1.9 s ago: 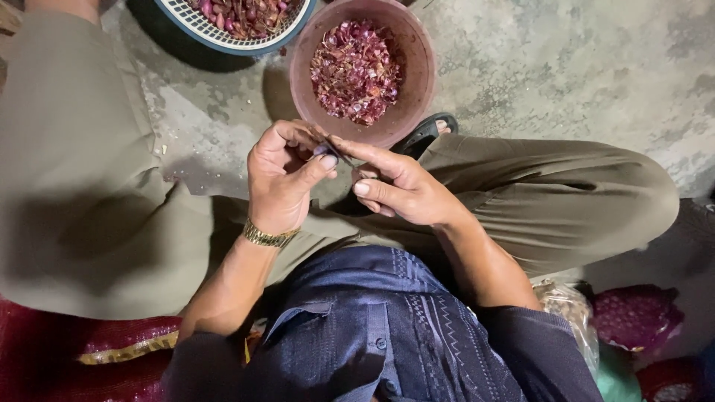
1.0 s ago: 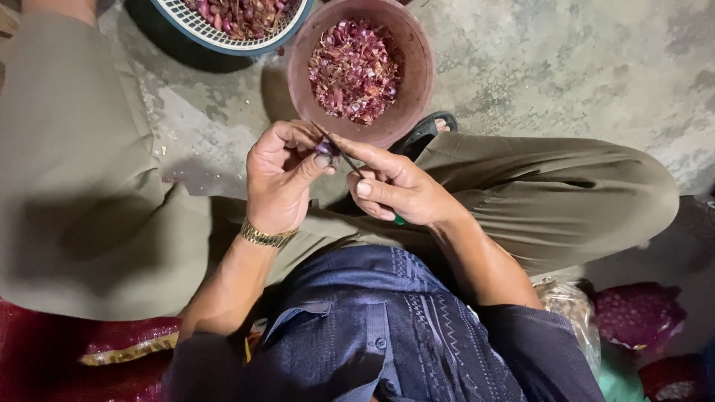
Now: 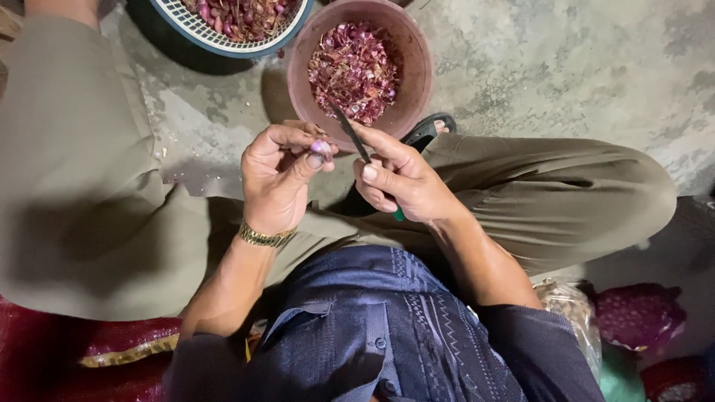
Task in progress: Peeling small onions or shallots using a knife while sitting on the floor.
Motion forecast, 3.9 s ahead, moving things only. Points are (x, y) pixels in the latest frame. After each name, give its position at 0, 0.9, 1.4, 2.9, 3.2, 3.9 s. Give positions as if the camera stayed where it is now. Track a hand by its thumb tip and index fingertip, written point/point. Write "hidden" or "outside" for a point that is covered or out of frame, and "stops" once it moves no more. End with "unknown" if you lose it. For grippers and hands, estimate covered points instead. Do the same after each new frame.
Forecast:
green-handled knife: (364, 155) (362, 156) (361, 149) (395, 112) (405, 129) (364, 140)
left hand: (318, 155)/(310, 142) (316, 152)/(315, 137) (315, 149)/(313, 131) outside unknown
right hand: (367, 172)/(348, 122) (363, 171)/(347, 123) (363, 164)/(348, 111) (387, 119)/(371, 91) (370, 130)/(366, 117) (350, 142)/(361, 77)

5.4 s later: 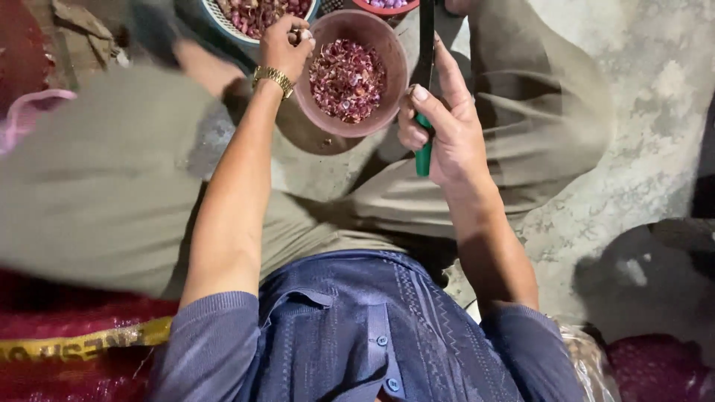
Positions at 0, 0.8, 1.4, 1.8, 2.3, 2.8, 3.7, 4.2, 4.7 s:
green-handled knife: (425, 84) (367, 79) (369, 91) (390, 107) (362, 113) (362, 116) (378, 102) (367, 111) (372, 107)
pale lilac shallot: (298, 36) (328, 73) (330, 74) (354, 84) (331, 99) (334, 110) (339, 94) (337, 96) (342, 99)
left hand: (307, 44)/(307, 27) (333, 85)/(327, 60) (331, 81)/(326, 61) (358, 92)/(353, 68) (337, 110)/(327, 88) (336, 119)/(319, 103) (333, 97)/(334, 82) (334, 98)/(329, 84) (330, 92)/(327, 90)
right hand: (416, 95)/(430, 36) (376, 84)/(357, 44) (375, 93)/(349, 62) (395, 114)/(372, 65) (370, 133)/(349, 84) (365, 135)/(345, 87) (376, 110)/(366, 71) (369, 126)/(354, 74) (371, 118)/(357, 76)

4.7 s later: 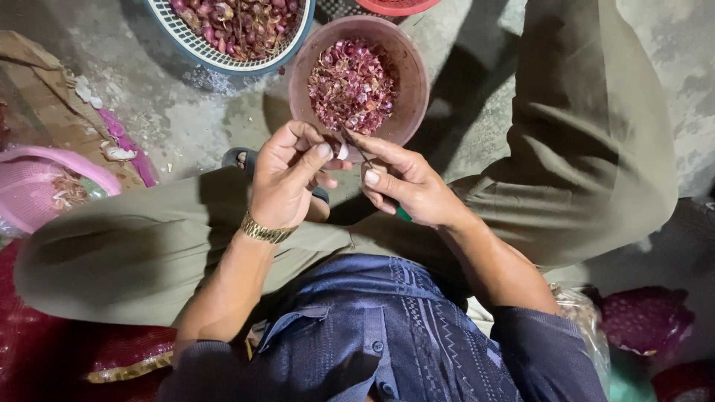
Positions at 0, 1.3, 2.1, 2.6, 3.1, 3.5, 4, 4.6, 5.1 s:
green-handled knife: (369, 164) (381, 136) (372, 142) (355, 171) (351, 180) (357, 172) (358, 173) (358, 173) (362, 168)
pale lilac shallot: (337, 148) (334, 126) (316, 122) (320, 159) (322, 166) (331, 163) (321, 160) (329, 157) (325, 154)
left hand: (323, 145)/(320, 138) (324, 121)/(330, 116) (327, 125)/(309, 77) (323, 165)/(316, 131) (323, 166)/(316, 162) (333, 167)/(329, 157) (323, 166)/(316, 147) (326, 166)/(319, 149) (322, 164)/(317, 143)
right hand: (368, 176)/(350, 131) (381, 144)/(373, 99) (376, 153)/(362, 110) (360, 187)/(337, 140) (357, 197)/(334, 151) (365, 185)/(342, 150) (365, 196)/(341, 144) (363, 184)/(342, 139) (364, 186)/(345, 135)

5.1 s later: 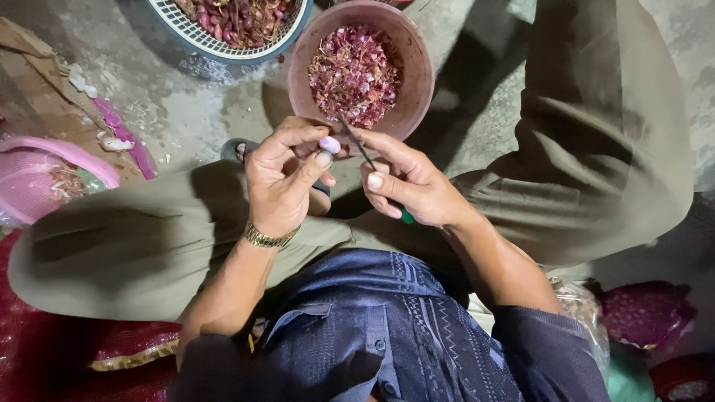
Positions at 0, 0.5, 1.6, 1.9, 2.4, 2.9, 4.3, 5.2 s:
green-handled knife: (369, 161) (357, 171) (369, 159) (374, 147) (355, 169) (372, 162) (364, 166) (371, 152)
left hand: (326, 155)/(322, 133) (338, 162)/(323, 150) (334, 154)/(325, 129) (320, 147)/(318, 121) (329, 153)/(311, 138) (331, 151)/(324, 131) (332, 152)/(319, 141) (334, 153)/(326, 133)
right hand: (370, 179)/(351, 126) (364, 191)/(340, 139) (369, 170)/(353, 123) (372, 158)/(362, 102) (358, 190)/(339, 133) (370, 177)/(352, 122) (364, 183)/(345, 131) (374, 173)/(364, 120)

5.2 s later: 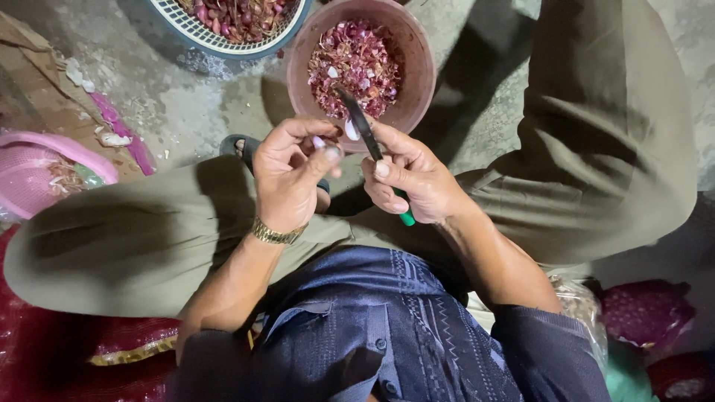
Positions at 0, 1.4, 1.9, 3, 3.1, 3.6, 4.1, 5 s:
green-handled knife: (372, 147) (364, 152) (357, 160) (393, 129) (392, 130) (405, 127) (401, 115) (366, 121)
pale lilac shallot: (320, 143) (342, 141) (340, 143) (361, 151) (362, 149) (369, 139) outside hidden
left hand: (335, 149)/(327, 128) (337, 139)/(330, 133) (332, 140)/(323, 134) (357, 153)/(350, 132) (358, 153)/(349, 131) (352, 149)/(347, 138) outside unknown
right hand: (375, 170)/(365, 115) (367, 167)/(354, 116) (356, 173)/(341, 122) (372, 155)/(384, 81) (373, 154)/(387, 78) (376, 145)/(408, 68) (397, 115)/(402, 71) (365, 141)/(361, 89)

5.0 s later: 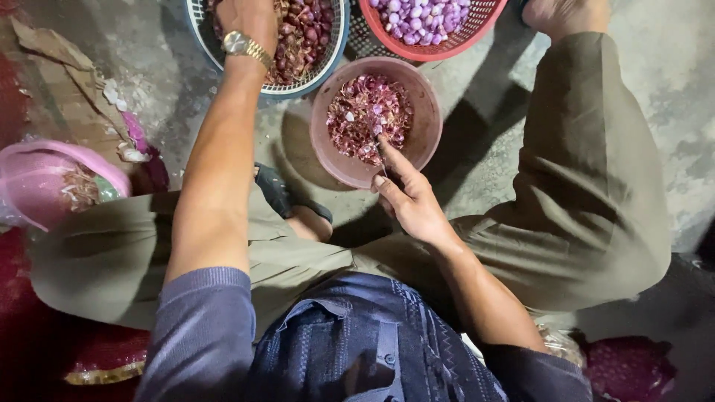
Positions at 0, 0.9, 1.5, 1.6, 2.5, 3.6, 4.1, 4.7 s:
green-handled knife: (382, 163) (380, 176) (377, 187) (380, 183) (373, 192) (390, 172) (379, 190) (382, 188)
reddish shallot: hidden (334, 146) (350, 170) (352, 167) (347, 174) (348, 159) (349, 158) (360, 171)
right hand: (379, 181)/(381, 135) (383, 190)/(371, 145) (384, 197)/(364, 157) (387, 195)/(368, 155) (380, 214)/(365, 162) (391, 184)/(382, 143) (381, 207)/(372, 148) (385, 199)/(372, 163)

